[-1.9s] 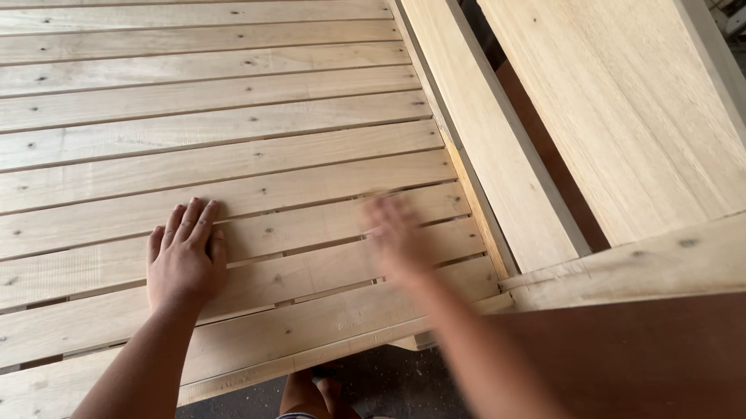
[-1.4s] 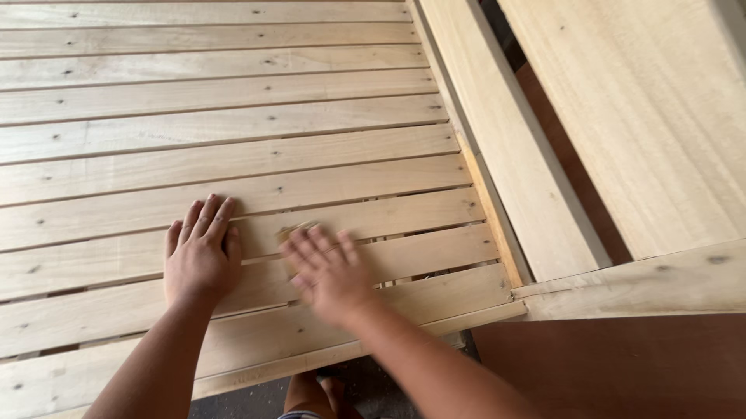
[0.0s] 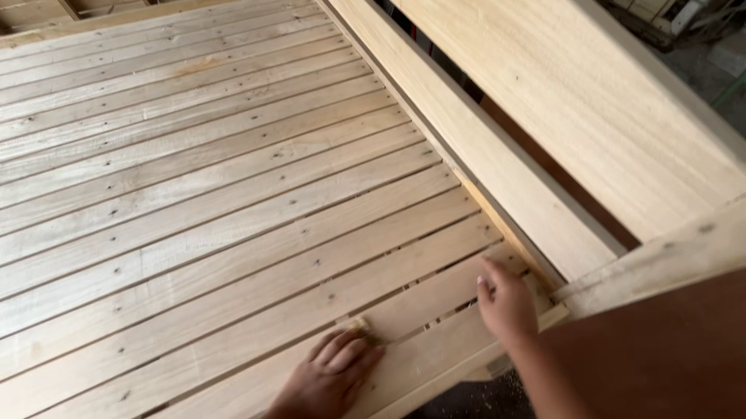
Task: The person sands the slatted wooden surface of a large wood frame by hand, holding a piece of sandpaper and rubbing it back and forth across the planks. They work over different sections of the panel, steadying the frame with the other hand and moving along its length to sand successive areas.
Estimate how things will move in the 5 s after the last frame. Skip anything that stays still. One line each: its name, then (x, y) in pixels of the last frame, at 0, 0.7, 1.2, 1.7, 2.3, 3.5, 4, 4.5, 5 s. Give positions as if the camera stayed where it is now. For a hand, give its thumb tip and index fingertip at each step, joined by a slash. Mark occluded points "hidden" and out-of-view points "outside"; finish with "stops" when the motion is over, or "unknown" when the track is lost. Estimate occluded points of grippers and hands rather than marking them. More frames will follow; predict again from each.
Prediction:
small folded piece of tan sandpaper: (357, 329) (347, 356) (340, 376) (334, 385) (328, 396) (432, 256) (414, 273) (395, 291) (374, 312)
left hand: (362, 380)/(377, 349) (464, 302)/(476, 274) outside/(358, 396) (494, 328)/(497, 317) outside/(321, 397) (437, 271)/(426, 237) (212, 347)/(174, 324) (170, 393)/(144, 369) (376, 331)/(370, 294)
right hand: (480, 276)/(482, 256) (511, 274)/(517, 250) (499, 266)/(511, 240) (506, 271)/(516, 242) (489, 271)/(499, 248) (432, 224)/(426, 205) (412, 220)/(418, 197) (373, 253)/(372, 222) (388, 249)/(378, 228)

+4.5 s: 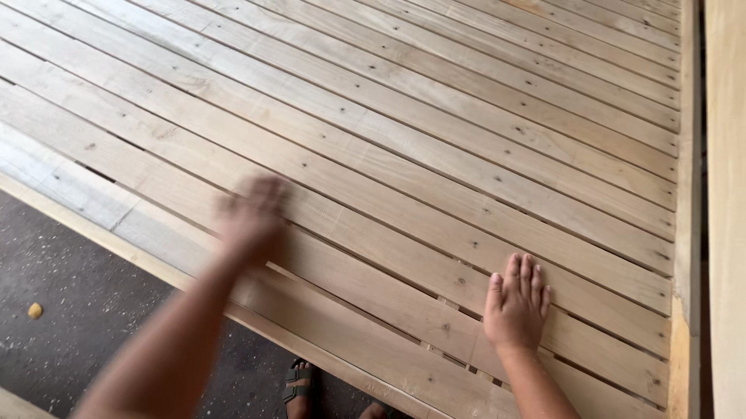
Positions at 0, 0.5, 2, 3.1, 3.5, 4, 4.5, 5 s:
small folded piece of tan sandpaper: (487, 323) (457, 319) hidden hidden hidden hidden (513, 211) hidden
left hand: (283, 215)/(283, 185) (445, 333)/(467, 303) (268, 253)/(283, 221) (456, 282)/(473, 257) (353, 164)/(353, 129) (318, 144)/(327, 114) (494, 212)/(510, 197) (419, 159)/(423, 128)
right hand: (497, 276)/(520, 252) (513, 287)/(519, 262) (498, 292)/(511, 272) (502, 238)/(524, 219) (497, 245)/(519, 225) (491, 245)/(515, 224) (489, 245)/(519, 229) (483, 246)/(514, 229)

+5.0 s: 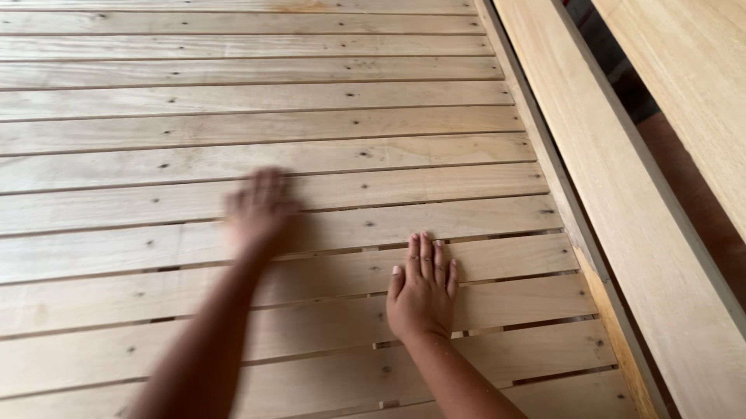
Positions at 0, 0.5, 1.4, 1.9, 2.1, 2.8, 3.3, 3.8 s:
small folded piece of tan sandpaper: hidden hidden (137, 219) (118, 265) (109, 287) (169, 320) hidden hidden
left hand: (295, 204)/(281, 171) (256, 185)/(251, 157) (151, 230)/(118, 210) (264, 266)/(259, 232) (117, 295)/(87, 270) (182, 338)/(171, 305) (369, 393)/(359, 342) (390, 361)/(380, 314)
right hand: (400, 268)/(418, 234) (402, 270)/(423, 237) (406, 264)/(425, 232) (413, 251)/(431, 221) (412, 249)/(428, 221) (451, 286)/(443, 262) (439, 318)/(438, 284) (435, 309)/(435, 277)

